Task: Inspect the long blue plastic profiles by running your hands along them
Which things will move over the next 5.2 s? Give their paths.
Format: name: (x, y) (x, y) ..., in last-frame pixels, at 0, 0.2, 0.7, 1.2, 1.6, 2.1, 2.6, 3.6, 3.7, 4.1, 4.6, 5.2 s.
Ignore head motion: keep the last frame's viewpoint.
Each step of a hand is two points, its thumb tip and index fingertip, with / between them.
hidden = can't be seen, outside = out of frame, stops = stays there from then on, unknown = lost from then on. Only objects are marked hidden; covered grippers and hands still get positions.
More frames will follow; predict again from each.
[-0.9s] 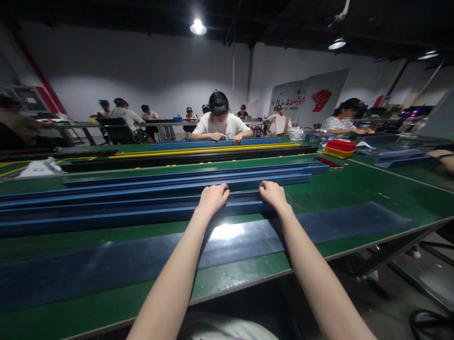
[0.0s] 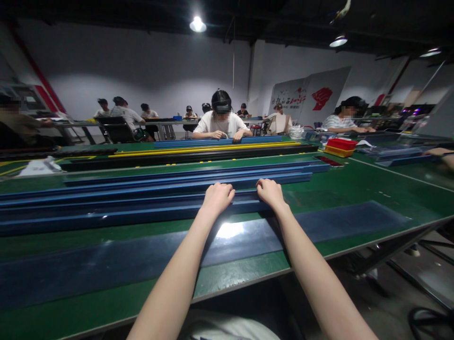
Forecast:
left hand: (234, 191)/(231, 195) (228, 188)/(225, 193) (246, 200)/(244, 199) (232, 189)/(228, 195) (241, 195)/(239, 196) (234, 191)/(229, 195) (245, 198)/(243, 197) (244, 197)/(243, 199) (245, 198)/(244, 199) (242, 195)/(238, 198) (240, 195)/(237, 197) (246, 199)/(243, 195)
right hand: (260, 186)/(257, 188) (263, 187)/(259, 188) (255, 188)/(252, 189) (265, 187)/(260, 188) (259, 188)/(255, 190) (266, 188)/(261, 185) (258, 189)/(254, 187) (258, 188)/(255, 186) (256, 188)/(253, 186) (262, 186)/(258, 186) (250, 187)/(251, 192) (264, 183)/(261, 186)

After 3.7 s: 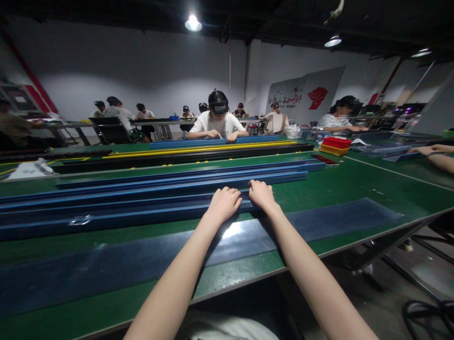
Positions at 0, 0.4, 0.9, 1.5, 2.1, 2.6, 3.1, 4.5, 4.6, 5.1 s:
long blue plastic channel profile: (139, 214) (139, 214) (138, 214) (139, 214) (147, 213) (150, 217) (153, 216) (156, 215) (156, 215) (152, 215)
left hand: (242, 198)/(240, 198) (238, 195)/(235, 198) (236, 195)/(233, 197) (242, 199)/(239, 195) (244, 200)/(239, 198) (245, 201)/(240, 200) (245, 200)/(240, 201) (253, 212)/(250, 210) stops
right hand: (253, 187)/(250, 186) (258, 186)/(255, 185) (246, 187)/(248, 191) (261, 182)/(257, 186) (260, 183)/(258, 187) (261, 185)/(260, 189) (268, 188)/(268, 193) (269, 196)/(273, 201) stops

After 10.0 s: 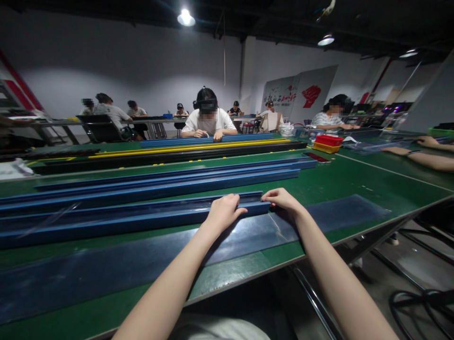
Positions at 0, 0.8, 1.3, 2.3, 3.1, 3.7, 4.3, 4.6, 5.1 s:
long blue plastic channel profile: (135, 217) (135, 217) (135, 218) (134, 219) (133, 218) (133, 218) (131, 217) (129, 217) (124, 216)
left hand: (246, 211)/(238, 207) (246, 210)/(238, 207) (246, 211)/(239, 210) (247, 211)/(240, 211) (246, 211)/(239, 211) (244, 211)/(237, 211) (230, 213)/(222, 210) (221, 216)/(214, 209) (215, 213)/(209, 208)
right hand: (263, 201)/(262, 201) (262, 199)/(263, 200) (262, 196)/(263, 200) (261, 195)/(264, 201) (262, 195)/(264, 199) (261, 192)/(266, 200) (250, 199)/(261, 208) (239, 212)/(244, 210) (231, 207)/(236, 205)

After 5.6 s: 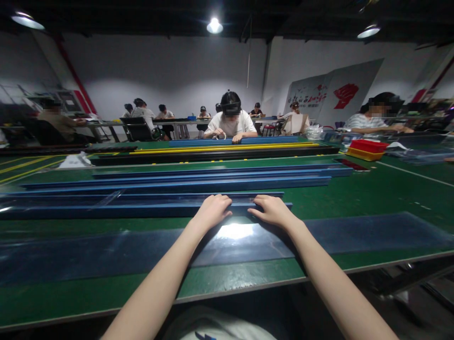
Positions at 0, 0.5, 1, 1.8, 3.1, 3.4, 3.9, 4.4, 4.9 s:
long blue plastic channel profile: (153, 207) (156, 207) (156, 207) (156, 207) (156, 207) (156, 207) (158, 207) (169, 206) (170, 206)
right hand: (250, 210)/(253, 208) (251, 209)/(254, 209) (251, 209)/(255, 210) (251, 209)/(257, 210) (246, 210)/(249, 208) (245, 209)/(248, 207) (252, 209)/(256, 210) (264, 207)/(266, 207) (247, 208)/(252, 209)

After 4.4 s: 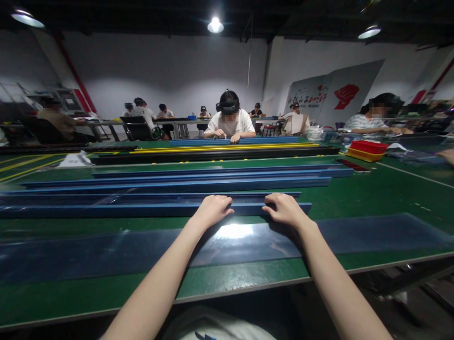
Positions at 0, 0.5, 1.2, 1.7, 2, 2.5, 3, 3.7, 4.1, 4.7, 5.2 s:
long blue plastic channel profile: (169, 206) (170, 206) (182, 206) stops
right hand: (264, 207)/(266, 208) (247, 208)/(252, 209) (265, 206)/(268, 209) (256, 210)/(254, 207) (255, 210)/(252, 206) (255, 210)/(249, 203) (255, 210)/(249, 205) (255, 210)/(249, 205) (255, 210)/(249, 205) (255, 210)/(257, 210) (255, 210)/(252, 206)

